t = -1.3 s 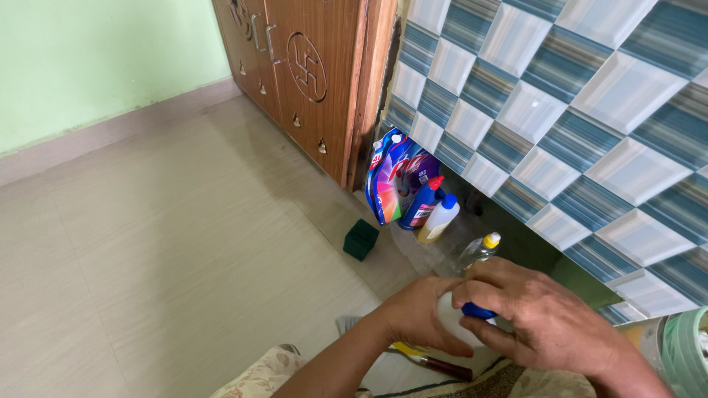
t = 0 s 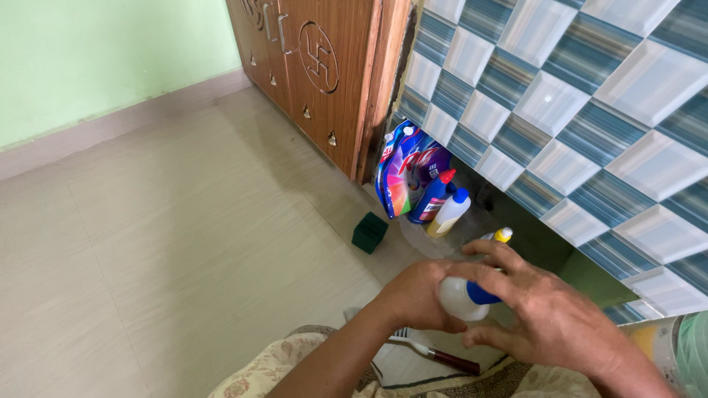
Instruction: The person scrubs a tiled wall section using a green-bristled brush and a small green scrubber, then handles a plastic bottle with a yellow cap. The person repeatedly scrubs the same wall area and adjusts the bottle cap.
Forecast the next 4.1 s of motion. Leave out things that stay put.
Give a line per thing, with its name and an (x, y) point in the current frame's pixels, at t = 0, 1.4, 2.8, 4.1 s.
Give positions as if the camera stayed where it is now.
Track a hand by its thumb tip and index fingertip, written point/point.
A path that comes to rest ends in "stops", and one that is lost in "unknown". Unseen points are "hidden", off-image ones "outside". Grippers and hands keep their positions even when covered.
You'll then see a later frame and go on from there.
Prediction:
white plastic bottle with blue cap: (462, 297) (464, 295) (468, 299) (468, 281)
left hand: (466, 336)/(477, 280) (464, 329)/(473, 282) (460, 335)/(481, 281) (464, 319)/(475, 261)
right hand: (471, 327)/(459, 277) (497, 318)/(475, 303) (495, 325)/(470, 300) (481, 299)/(474, 262)

